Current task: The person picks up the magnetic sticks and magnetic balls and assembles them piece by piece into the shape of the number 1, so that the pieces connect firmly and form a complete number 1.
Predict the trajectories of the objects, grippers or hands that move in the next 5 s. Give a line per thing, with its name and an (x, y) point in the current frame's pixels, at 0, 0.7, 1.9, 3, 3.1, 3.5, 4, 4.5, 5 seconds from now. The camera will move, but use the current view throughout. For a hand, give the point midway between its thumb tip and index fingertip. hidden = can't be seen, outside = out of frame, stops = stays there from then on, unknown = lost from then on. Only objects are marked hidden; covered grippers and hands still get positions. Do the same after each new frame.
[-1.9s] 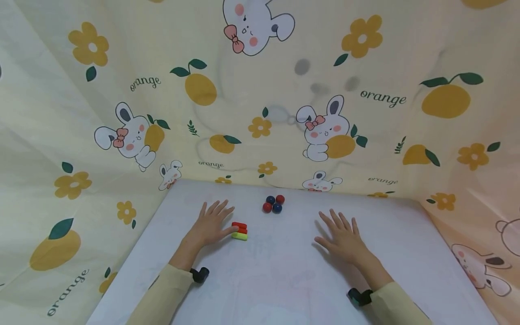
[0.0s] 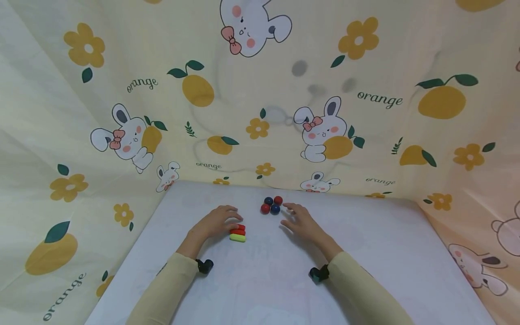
red magnetic stick: (240, 227) (242, 225) (252, 222) (269, 230) (271, 231) (277, 235) (283, 238) (288, 239) (290, 237)
dark blue magnetic ball: (275, 209) (275, 209) (277, 213) (288, 220) (288, 221) stops
left hand: (245, 224) (249, 225) (259, 225) (275, 233) (277, 234) (283, 236) (289, 238) (293, 237) (295, 235)
right hand: (287, 213) (282, 210) (280, 213) (291, 220) (292, 221) (294, 222) stops

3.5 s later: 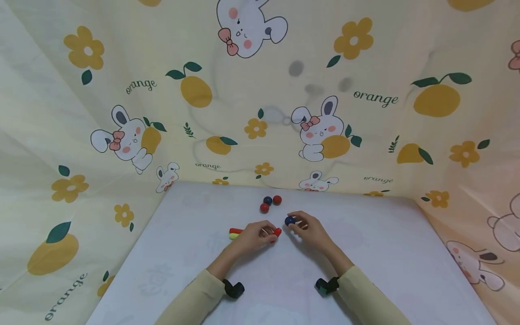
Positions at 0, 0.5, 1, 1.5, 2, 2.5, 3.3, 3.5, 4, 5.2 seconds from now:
red magnetic stick: (275, 234) (282, 237) (287, 237) (288, 235) (289, 234) (290, 235) (293, 232) (292, 234) stops
left hand: (282, 235) (288, 237) (292, 236) (294, 234) (295, 233) (295, 233) (287, 228) (278, 220) (269, 209) (267, 207)

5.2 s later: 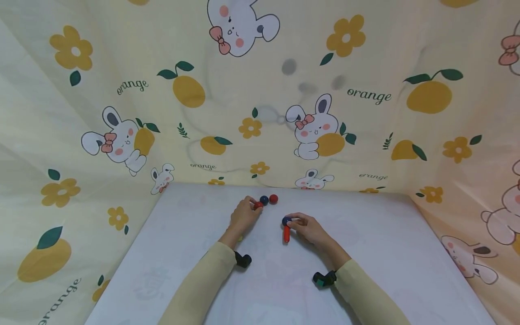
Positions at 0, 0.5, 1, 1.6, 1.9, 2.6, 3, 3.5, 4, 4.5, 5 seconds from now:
red magnetic ball: (258, 206) (258, 209) (262, 213) (266, 220) (266, 225) (270, 237) (273, 241) (277, 245) (281, 246) stops
left hand: (263, 207) (262, 209) (266, 213) (271, 221) (272, 226) (276, 237) (280, 242) (283, 245) (286, 246) stops

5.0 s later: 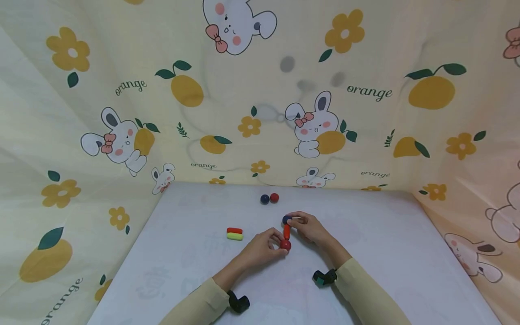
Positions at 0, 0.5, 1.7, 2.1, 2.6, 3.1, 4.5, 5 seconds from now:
red magnetic stick: (287, 232) (286, 232) (285, 228) (285, 227) (285, 226) (285, 225) (285, 222) (285, 219)
red magnetic ball: (285, 245) (285, 244) (284, 240) (284, 238) (284, 236) (284, 234) (284, 232) (285, 229)
left hand: (290, 246) (290, 245) (289, 240) (288, 237) (288, 236) (288, 235) (280, 234) (266, 226)

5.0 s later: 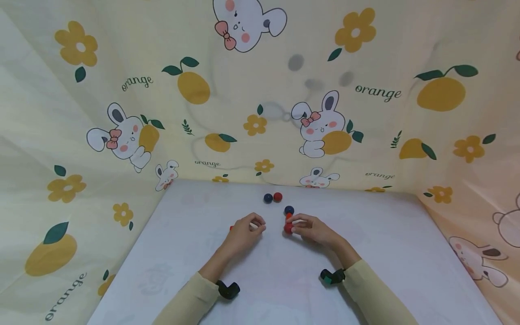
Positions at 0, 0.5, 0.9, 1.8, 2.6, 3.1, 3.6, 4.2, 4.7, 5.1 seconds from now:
red magnetic stick: (232, 227) (232, 227) (232, 227) (240, 229) (243, 228) (246, 226) (252, 225) (260, 230) (268, 236) (272, 237)
left hand: (270, 226) (253, 220) (248, 222) (246, 227) (248, 227) (250, 226) (258, 226) (265, 232) (272, 236) (277, 237)

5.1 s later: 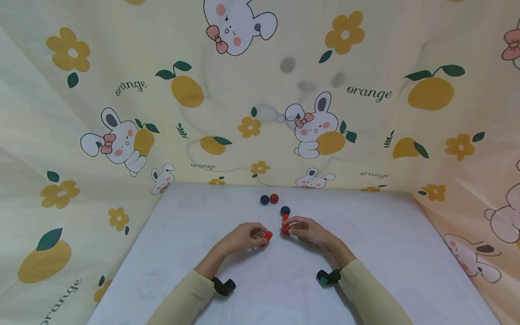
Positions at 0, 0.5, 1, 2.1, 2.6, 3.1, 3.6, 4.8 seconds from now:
red magnetic stick: (266, 238) (273, 241) (278, 245) (284, 245) stops
left hand: (273, 239) (279, 239) (284, 244) (289, 243) stops

